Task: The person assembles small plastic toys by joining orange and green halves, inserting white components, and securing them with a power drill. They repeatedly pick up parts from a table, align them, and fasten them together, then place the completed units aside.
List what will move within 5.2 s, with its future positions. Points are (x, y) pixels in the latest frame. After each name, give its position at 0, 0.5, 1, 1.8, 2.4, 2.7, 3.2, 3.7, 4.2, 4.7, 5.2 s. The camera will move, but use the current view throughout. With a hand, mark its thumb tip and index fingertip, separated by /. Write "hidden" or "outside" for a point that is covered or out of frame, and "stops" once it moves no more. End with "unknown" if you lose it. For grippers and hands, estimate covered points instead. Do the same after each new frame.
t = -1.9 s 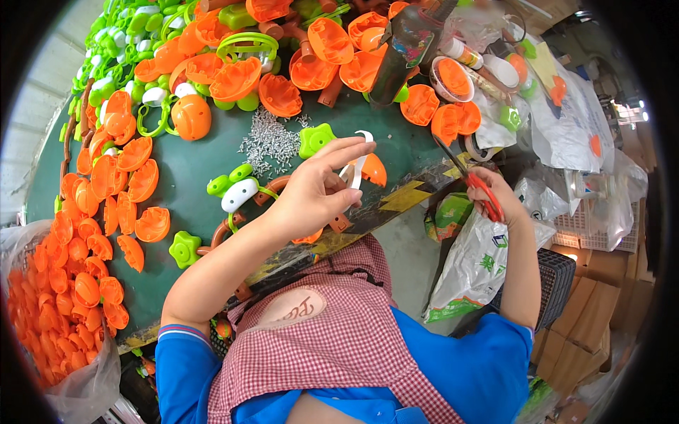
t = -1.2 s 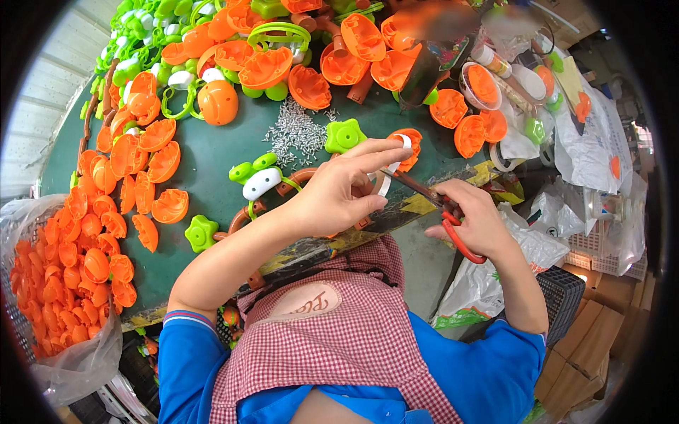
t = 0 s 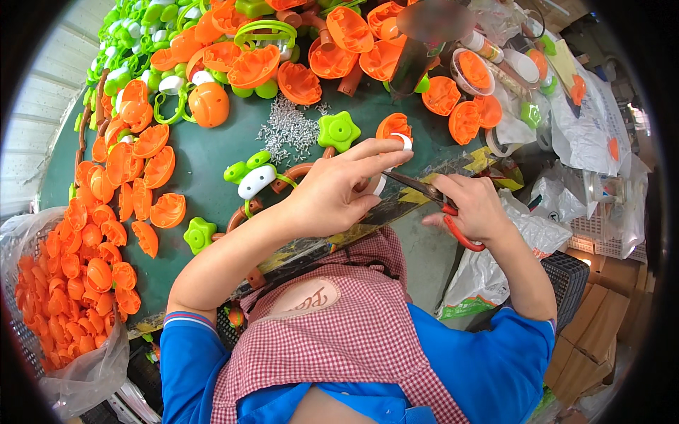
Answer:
red-handled scissors: (445, 205) (442, 202) (440, 204) (434, 207) (434, 207) (441, 210) (459, 224) (485, 206) (466, 166) stops
white tape roll: (377, 184) (371, 180) (365, 181) (361, 180) (361, 182) (359, 185) (307, 156) (301, 163) (346, 171) (383, 222) hidden
strip of white tape: hidden hidden hidden hidden hidden hidden (324, 102) (315, 108) (367, 113) (400, 155) (339, 141)
left hand: (366, 197)/(410, 155) (360, 192)/(414, 147) (355, 192)/(410, 147) (346, 194)/(398, 145) (350, 196)/(406, 137) (346, 188)/(404, 143) (312, 186)/(318, 85) (304, 191)/(311, 94) (352, 205)/(361, 102) (383, 221)/(383, 130) (334, 152)/(321, 95)
right hand: (425, 228)/(439, 189) (421, 229)/(436, 189) (417, 236)/(430, 192) (415, 231)/(427, 211) (417, 240)/(428, 205) (420, 238)/(437, 208) (505, 224)/(440, 243) (473, 211)/(481, 198) (429, 164)/(425, 142) (398, 203)/(401, 191) (511, 115)/(520, 117)

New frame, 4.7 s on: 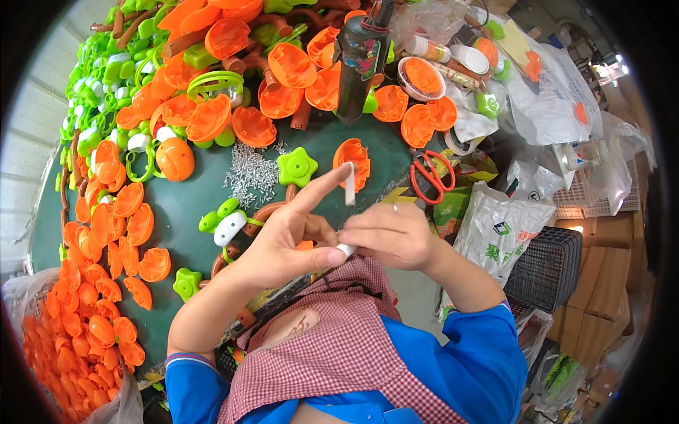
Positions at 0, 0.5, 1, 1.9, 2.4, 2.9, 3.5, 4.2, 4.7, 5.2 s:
strip of white tape: (349, 184) (289, 184) (282, 212) (281, 215) (276, 197) (296, 272) (305, 193) (297, 192) (257, 144) (245, 175)
left hand: (341, 251)/(332, 163) (285, 196)/(267, 141) (277, 222)/(254, 175) (271, 228)/(233, 202) (263, 213)/(241, 199) (283, 260)/(264, 223) (298, 230)/(284, 216) (289, 216)/(277, 207) (257, 212)/(256, 197) (258, 217)/(232, 192)
right hand: (360, 228)/(359, 216) (466, 112)/(475, 111) (277, 205)/(312, 193) (268, 268)/(265, 293) (245, 241)/(250, 293) (293, 286)/(337, 122) (346, 152)/(242, 137) (298, 141)/(238, 136) (235, 161)/(233, 126) (223, 205)/(224, 125)

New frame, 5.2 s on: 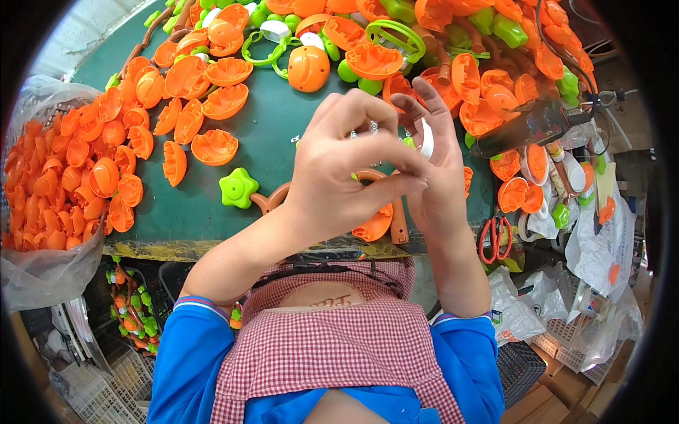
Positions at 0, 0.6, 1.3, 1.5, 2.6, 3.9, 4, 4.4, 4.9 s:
strip of white tape: (426, 140) (399, 195) (427, 161) (429, 163) (447, 171) (404, 223) (432, 211) hidden hidden
green toy head ring with white eyes: (318, 166) (318, 166) (318, 166) (318, 166) (318, 166) (318, 166) (318, 166) (326, 165) (341, 174)
left hand: (411, 181)/(419, 146) (402, 194)/(424, 174) (418, 181)/(408, 188) (415, 181)/(403, 185) (421, 182)/(418, 164) (339, 235)/(337, 199) (294, 210)/(291, 182) (321, 189)/(301, 164) (348, 177)/(337, 178)
right hand: (391, 147)/(416, 82) (384, 160)/(411, 81) (386, 131)/(471, 70) (389, 140)/(469, 72) (468, 128)/(377, 102) (385, 207)/(392, 172) (413, 196)/(418, 182) (388, 207)/(385, 186) (386, 222)/(381, 203)

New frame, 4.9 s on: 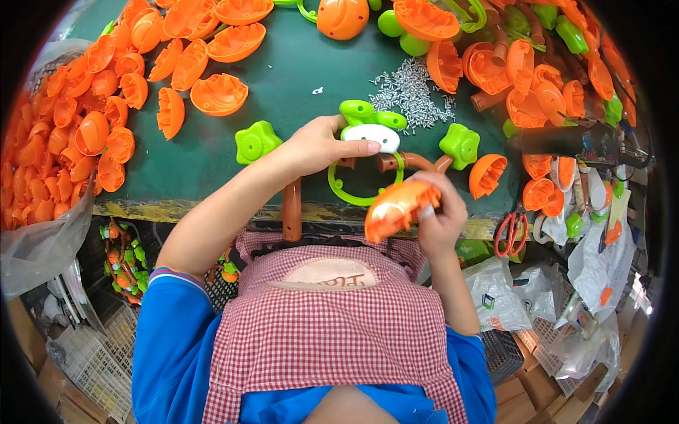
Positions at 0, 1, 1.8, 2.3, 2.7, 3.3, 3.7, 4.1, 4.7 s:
green toy head ring with white eyes: (370, 139) (357, 137) (348, 145) (359, 151) (357, 147) (349, 139) (352, 134) (353, 125) (352, 127)
brown branch with green star: (291, 191) (270, 175) (276, 192) (279, 199) (277, 196) (273, 195) (275, 192) (269, 161) (275, 162)
brown branch with green star: (433, 169) (414, 182) (400, 208) (407, 188) (409, 185) (432, 171) (412, 180) stops
orange back half-shell: (401, 210) (352, 179) (350, 182) (356, 188) (353, 186) hidden hidden hidden hidden
orange face half-shell: (219, 94) (219, 94) (219, 94) (219, 94) (304, 60) (341, 183) (350, 173) (349, 166) (353, 158)
black electric screwdriver: (568, 142) (568, 142) (568, 142) (568, 142) (568, 142) (568, 142) (568, 142) (564, 159) (503, 130)
left hand: (380, 144)/(362, 140) (364, 135)/(354, 144) (358, 158)/(354, 146) (363, 162)/(347, 148) (362, 158)/(352, 148) (356, 166)/(338, 138) (353, 186)/(342, 139) (342, 174)/(335, 113) (351, 199)/(363, 179)
right hand: (412, 201)/(411, 179) (371, 196)/(365, 166) (313, 118)/(304, 111) (318, 84)/(319, 57) (335, 83)/(318, 33) (355, 210)/(357, 159) (564, 174)/(577, 163) (564, 169)/(556, 108) (453, 134)/(459, 74)

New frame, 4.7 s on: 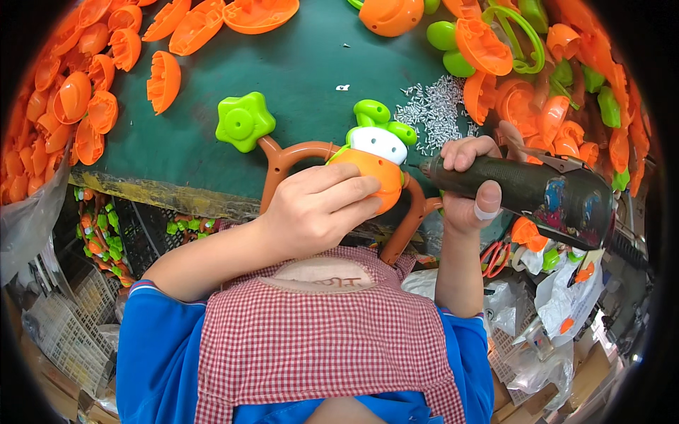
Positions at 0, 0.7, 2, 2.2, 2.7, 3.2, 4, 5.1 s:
brown branch with green star: (279, 160) (276, 161) (276, 160) (266, 148) (266, 148) (266, 148) (277, 157) (274, 153)
orange face half-shell: (371, 178) (375, 185) (370, 181) (366, 186) (366, 186) (366, 186) (379, 190) (369, 196)
black electric screwdriver: (528, 194) (520, 294) (502, 137) (525, 118) (568, 165) (563, 239) (532, 286) (555, 209)
left hand: (357, 214)/(375, 199) (376, 203)/(380, 184) (369, 218)/(369, 194) (378, 187)/(383, 145) (412, 127)/(414, 116) (398, 165)/(400, 155) (372, 207)/(400, 174) (412, 157)/(418, 139)
right hand: (486, 190)/(500, 116) (522, 355)/(581, 220) (495, 241)/(446, 69) (499, 134)/(498, 48) (583, 230)/(587, 100) (561, 308)/(601, 168) (507, 337)/(539, 198) (543, 241)/(552, 137)

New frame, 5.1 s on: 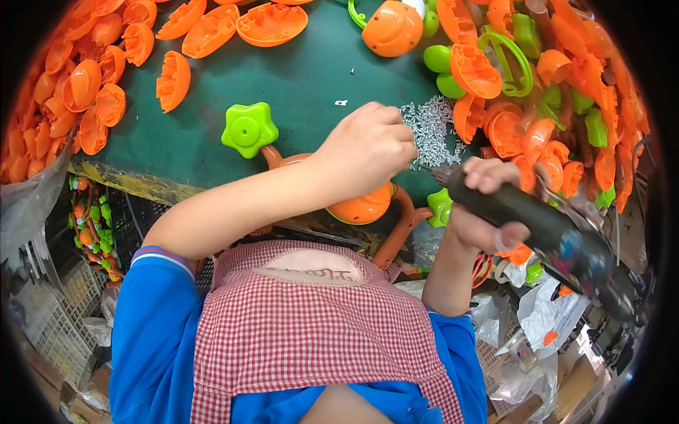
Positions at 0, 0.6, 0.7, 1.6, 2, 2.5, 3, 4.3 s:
green toy head ring with white eyes: hidden hidden hidden (376, 157) (380, 159) (376, 158) (393, 168) (369, 143)
brown branch with green star: (276, 161) (276, 161) (276, 161) (271, 154) (276, 154) (275, 155) (279, 160) (271, 146)
brown branch with green star: (410, 216) (410, 216) (410, 216) (386, 248) (383, 251) (406, 222) (408, 220) (394, 255)
orange face half-shell: (361, 204) (361, 204) (361, 204) (364, 197) (368, 195) (365, 197) (364, 202) (382, 194)
black electric screwdriver: (530, 223) (539, 242) (537, 247) (463, 335) (441, 297) (517, 275) (527, 224) (433, 173)
left hand: (402, 172)/(408, 155) (408, 174)/(408, 166) (401, 179)/(403, 171) (348, 212)/(382, 176) (353, 214)/(384, 180) (355, 212)/(378, 176) (390, 179)/(397, 159) (358, 218)/(355, 156)
right hand: (519, 251)/(532, 157) (534, 303)/(572, 182) (529, 312)/(572, 187) (429, 378)/(490, 244) (388, 322)/(399, 215) (491, 306)/(500, 170) (520, 250)/(533, 160) (388, 233)/(366, 113)

